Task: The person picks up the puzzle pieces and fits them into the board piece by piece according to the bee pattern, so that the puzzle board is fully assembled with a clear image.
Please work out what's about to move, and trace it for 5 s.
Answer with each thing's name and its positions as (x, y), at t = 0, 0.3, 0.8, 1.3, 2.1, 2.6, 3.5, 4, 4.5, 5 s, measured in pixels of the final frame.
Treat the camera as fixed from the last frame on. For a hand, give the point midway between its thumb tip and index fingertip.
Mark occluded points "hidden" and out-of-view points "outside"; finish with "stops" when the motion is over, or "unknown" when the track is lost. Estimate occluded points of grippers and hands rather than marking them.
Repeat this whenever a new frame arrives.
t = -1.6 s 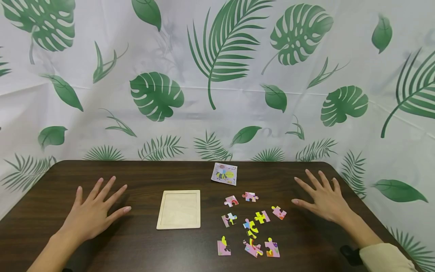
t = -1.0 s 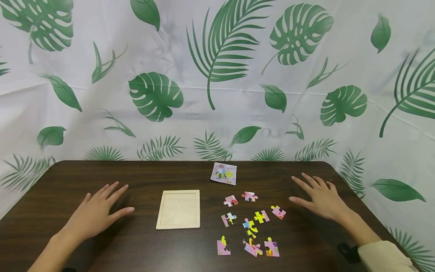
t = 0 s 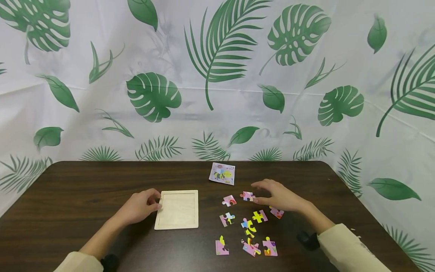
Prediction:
pink corner puzzle piece with red flower part: (229, 200) (229, 200) (229, 200) (228, 200) (227, 199) (226, 199) (226, 200) (225, 200) (221, 197) (200, 197)
right hand: (255, 193) (243, 197) (234, 201) (233, 199) (230, 201) (231, 201) (231, 202) (231, 202) (226, 198) (204, 197)

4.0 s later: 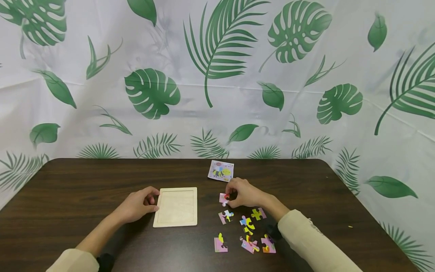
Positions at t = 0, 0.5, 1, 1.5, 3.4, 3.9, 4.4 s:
pink corner puzzle piece with red flower part: (224, 198) (220, 195) (199, 195) (175, 198) (167, 196) stops
right hand: (230, 200) (225, 196) (203, 195) (181, 198) (174, 197) stops

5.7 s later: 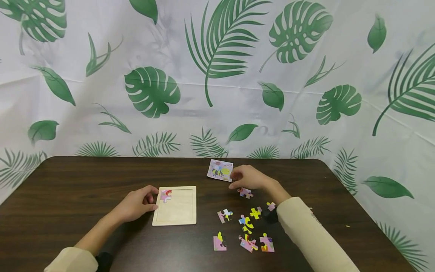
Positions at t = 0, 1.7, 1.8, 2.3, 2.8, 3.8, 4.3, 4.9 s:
pink edge puzzle piece with red tab: (245, 193) (244, 192) (244, 192) (245, 192) (245, 191) (215, 184) (188, 191) (177, 194)
right hand: (232, 184) (249, 195) (249, 194) (250, 194) (250, 193) (220, 186) (194, 192) (183, 196)

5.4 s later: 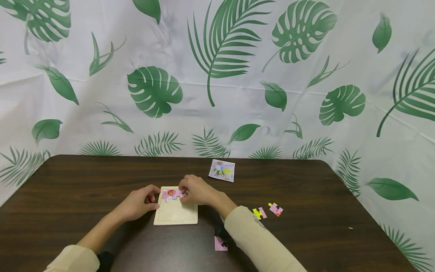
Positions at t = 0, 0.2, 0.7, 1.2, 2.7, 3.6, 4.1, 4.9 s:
right hand: (182, 196) (182, 195) (182, 195) (181, 195) (185, 192) (236, 193) (260, 197) (267, 207)

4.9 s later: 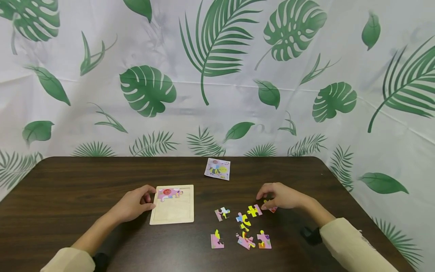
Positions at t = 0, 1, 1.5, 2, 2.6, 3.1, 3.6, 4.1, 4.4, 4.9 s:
pink corner puzzle piece with yellow tab: (271, 207) (271, 206) (268, 201) (269, 201) (267, 199) (267, 198) (266, 197) (263, 196) (260, 195) (254, 193)
right hand: (262, 204) (272, 205) (268, 202) (273, 203) (270, 200) (268, 199) (269, 199) (267, 198) (265, 197) (260, 195)

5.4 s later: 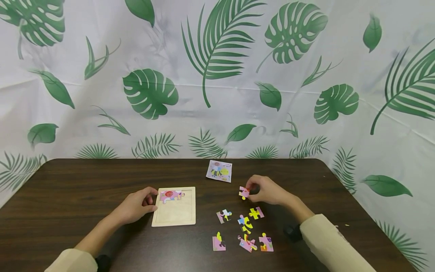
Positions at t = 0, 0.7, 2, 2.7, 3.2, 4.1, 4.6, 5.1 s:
pink corner puzzle piece with yellow tab: (244, 193) (217, 193) (186, 195) stops
right hand: (249, 194) (223, 194) (191, 196) (190, 195) (190, 195) (197, 195) (209, 201) (226, 210)

